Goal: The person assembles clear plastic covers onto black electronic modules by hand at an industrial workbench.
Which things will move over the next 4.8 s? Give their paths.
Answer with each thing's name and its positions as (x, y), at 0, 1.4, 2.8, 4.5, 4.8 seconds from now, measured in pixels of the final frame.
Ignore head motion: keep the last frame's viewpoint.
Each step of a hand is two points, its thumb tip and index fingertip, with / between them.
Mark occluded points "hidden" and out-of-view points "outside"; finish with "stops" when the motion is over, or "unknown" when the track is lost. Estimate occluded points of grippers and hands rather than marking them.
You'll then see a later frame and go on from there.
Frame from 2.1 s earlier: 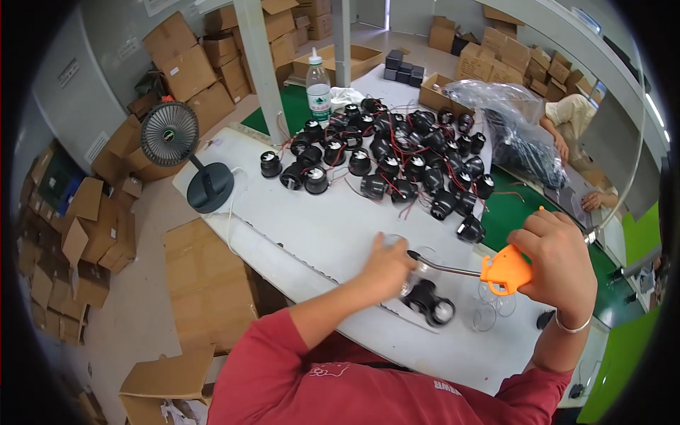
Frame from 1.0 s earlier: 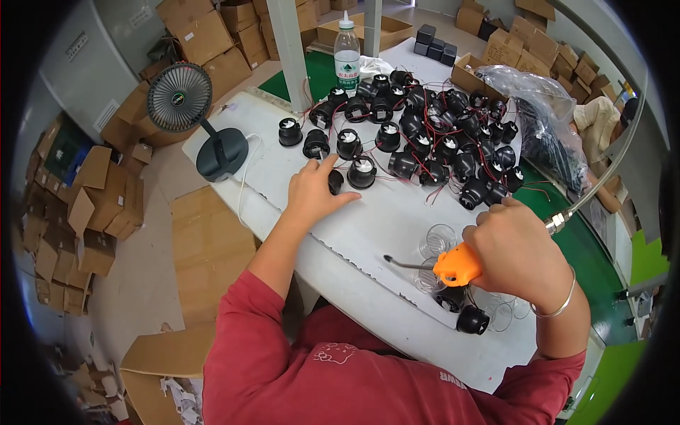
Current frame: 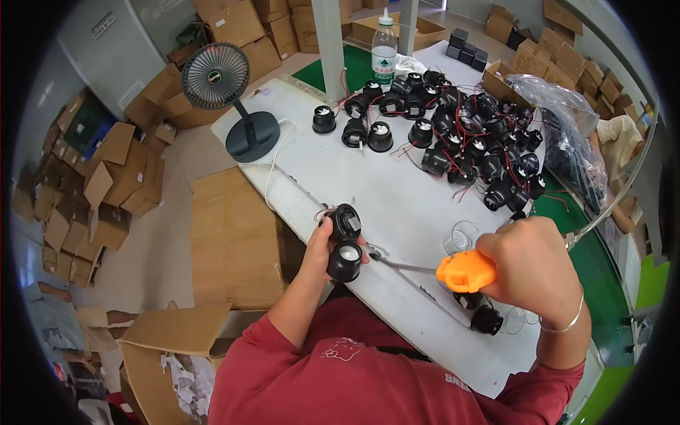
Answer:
orange air blow gun: (465, 272) (492, 260) (529, 264) (412, 245) (387, 254)
black wired module: (344, 261) (401, 182) (421, 261) stops
black wired module: (344, 222) (372, 176) hidden (401, 230) (401, 230)
black wired module: (379, 136) (397, 154) (433, 226) hidden hidden
black wired module: (324, 119) (324, 119) (324, 119) (269, 191) (276, 205)
black wired module: (354, 133) (354, 133) (354, 133) (292, 204) (296, 211)
black wired module: (356, 105) (356, 105) (356, 105) (277, 179) (290, 194)
left hand: (328, 221)/(348, 216) (409, 190)/(406, 142) (408, 274)/(438, 242) (253, 185)/(272, 173) (255, 203)/(281, 193)
right hand: (482, 272)/(500, 259) (509, 267)/(514, 248) (534, 268)/(542, 245) (421, 247)/(443, 235) (410, 253)/(421, 239)

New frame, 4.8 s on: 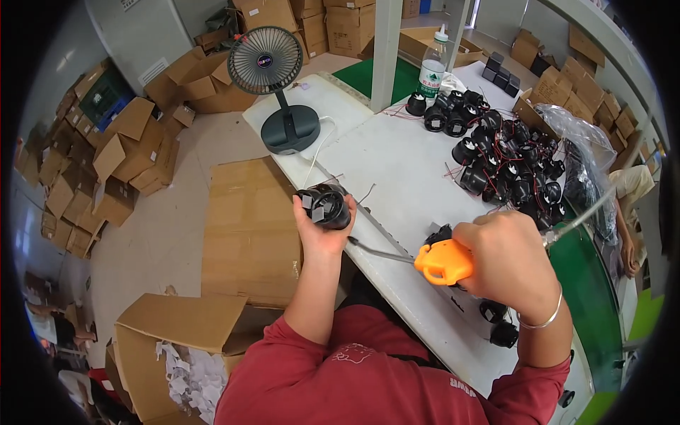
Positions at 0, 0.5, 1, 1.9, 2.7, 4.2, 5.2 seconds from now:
orange air blow gun: (444, 261) (461, 204) (482, 208) (450, 137) stops
black wired module: (312, 202) (311, 208) (374, 164) (391, 202) (425, 212) stops
black wired module: (333, 210) (340, 232) (377, 180) (423, 214) (497, 302) (536, 358) (500, 372)
black wired module: (331, 192) (324, 184) (374, 146) (439, 190) (423, 182) stops
clear plastic cover: (479, 283) (479, 283) (479, 283) (479, 283) hidden (509, 277) (500, 332)
left hand: (292, 197)/(321, 190) (293, 201)/(307, 180) (383, 196)/(386, 156) (414, 212)/(429, 176) (485, 309)/(513, 305) (490, 298)/(501, 262) (486, 343)/(506, 328)
right hand: (462, 263)/(474, 250) (480, 209)/(488, 203) (493, 220)/(508, 214) (463, 195)/(461, 178) (473, 301)/(486, 279) (535, 328)/(534, 328) (493, 343)/(487, 344)

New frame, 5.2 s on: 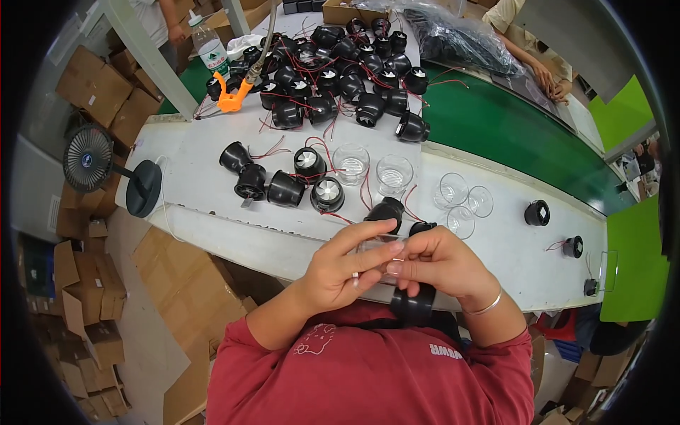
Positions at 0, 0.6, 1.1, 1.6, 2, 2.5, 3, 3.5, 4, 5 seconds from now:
black wired module: (412, 304) (418, 266) (390, 272) (383, 274) (389, 256) (399, 291) (407, 326) (409, 329) (395, 323) (385, 315)
clear plastic cover: (378, 258) (363, 261) (375, 271) (374, 275) (381, 257) (391, 292) (401, 326) (402, 330) (389, 324) (377, 316)
left hand: (382, 274)/(396, 246) (312, 256)/(360, 226) (318, 296)/(380, 225) (329, 315)/(372, 240) (331, 233)/(365, 229) (417, 342)/(407, 266) (419, 353)/(425, 306) (413, 359)/(428, 308) (404, 343)/(411, 308) (392, 336)/(394, 291)
right hand: (392, 269)/(389, 272) (390, 295)/(409, 235) (419, 277)/(386, 226) (412, 272)/(376, 225) (432, 245)/(384, 205) (406, 325)/(421, 261) (411, 354)/(433, 306) (412, 357)/(435, 310) (408, 352)/(417, 318) (400, 343)/(402, 293)

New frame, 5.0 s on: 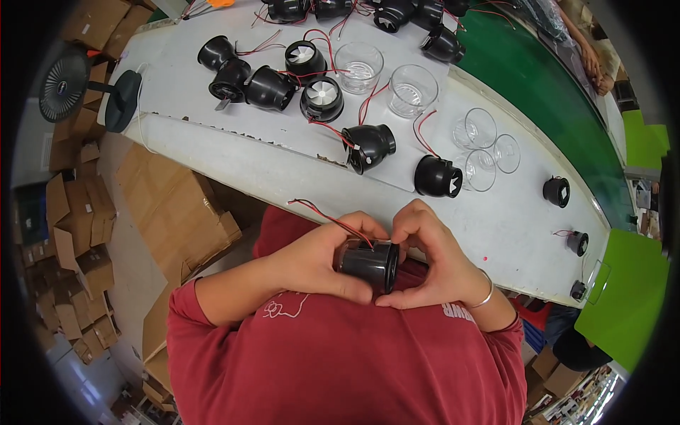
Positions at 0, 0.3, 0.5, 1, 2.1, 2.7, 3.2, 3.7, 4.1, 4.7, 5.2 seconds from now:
black wired module: (438, 176) (438, 176) (438, 176) (438, 176) (438, 176) (438, 176) (438, 176) (438, 176) (439, 178) (424, 223) (390, 268)
black wired module: (370, 265) (359, 273) (356, 274) (356, 265) (336, 278) (354, 266) (539, 223) (569, 215) stops
clear plastic cover: (361, 262) (352, 272) (347, 272) (345, 267) (323, 279) (300, 256) (275, 219) (271, 201) (337, 142) (328, 130) (328, 130)
left hand: (374, 294)/(387, 236) (363, 306)/(380, 254) (357, 307)/(375, 257) (357, 243)/(365, 239) (342, 302)/(355, 265) (311, 281)/(319, 236) (258, 246)/(253, 188) (273, 234)/(254, 165) (332, 171)/(324, 116) (386, 276)/(405, 163) (368, 292)/(402, 214)
right hand: (382, 301)/(397, 241) (375, 304)/(392, 256) (370, 305)/(387, 255) (371, 290)/(370, 238) (350, 303)/(368, 270) (373, 301)/(358, 241) (541, 242)/(551, 205) (565, 214)/(587, 196) (443, 209)/(451, 163) (419, 241)/(429, 213) (404, 270)/(406, 194)

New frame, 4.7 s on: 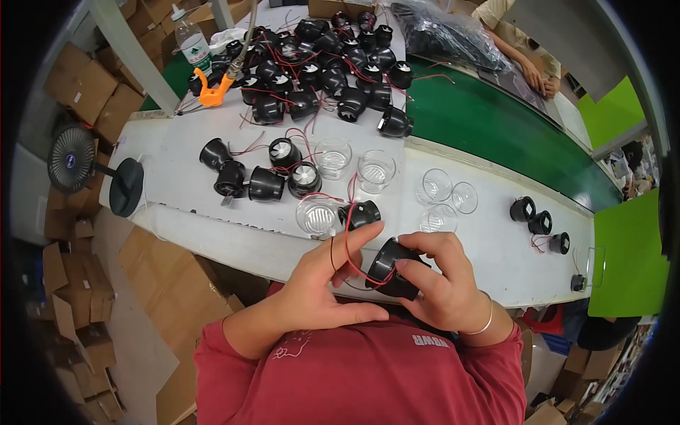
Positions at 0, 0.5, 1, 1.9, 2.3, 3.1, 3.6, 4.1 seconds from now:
black wired module: (396, 269) (378, 305) (372, 318) (406, 253) hidden hidden (347, 307) (330, 278)
clear plastic cover: (318, 217) (318, 217) (318, 217) (315, 219) (298, 278) (302, 297) (294, 305) (287, 289)
left hand: (380, 316)/(377, 231) (369, 332)/(382, 268) (360, 343)/(388, 274) (340, 239)/(299, 207) (284, 272)/(317, 229) (313, 302)/(314, 253) (270, 280)/(302, 269) (262, 284)/(297, 249)
right hand: (400, 285)/(399, 261) (390, 306)/(380, 252) (376, 284)/(361, 277) (372, 268)/(367, 260) (377, 261)/(355, 250) (332, 290)/(326, 284) (374, 273)/(337, 245) (346, 309)/(355, 240)

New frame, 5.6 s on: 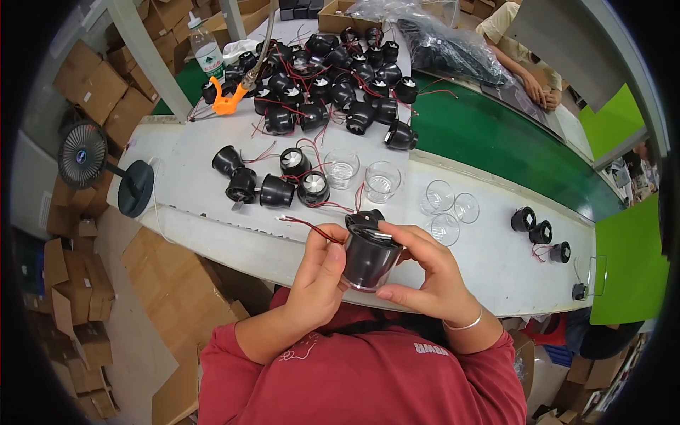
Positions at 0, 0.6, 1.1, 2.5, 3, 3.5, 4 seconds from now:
black wired module: (371, 255) (487, 112) (468, 117) (468, 117) hidden hidden hidden
black wired module: (241, 185) (241, 182) (256, 203) (388, 285) (408, 305) (415, 318) (432, 284)
clear plastic cover: (369, 262) (488, 114) (467, 120) (467, 120) hidden hidden hidden
left hand: (336, 246)/(345, 231) (257, 194)/(232, 174) (283, 215)/(232, 205) (397, 305)/(391, 240) (392, 339)/(413, 264) (423, 295)/(406, 292) (349, 183)/(327, 147)
right hand: (382, 296)/(381, 223) (476, 118)/(492, 104) (407, 177)/(408, 142) (378, 312)/(391, 253) (415, 343)/(408, 278) (421, 303)/(422, 287) (420, 260)/(421, 258)

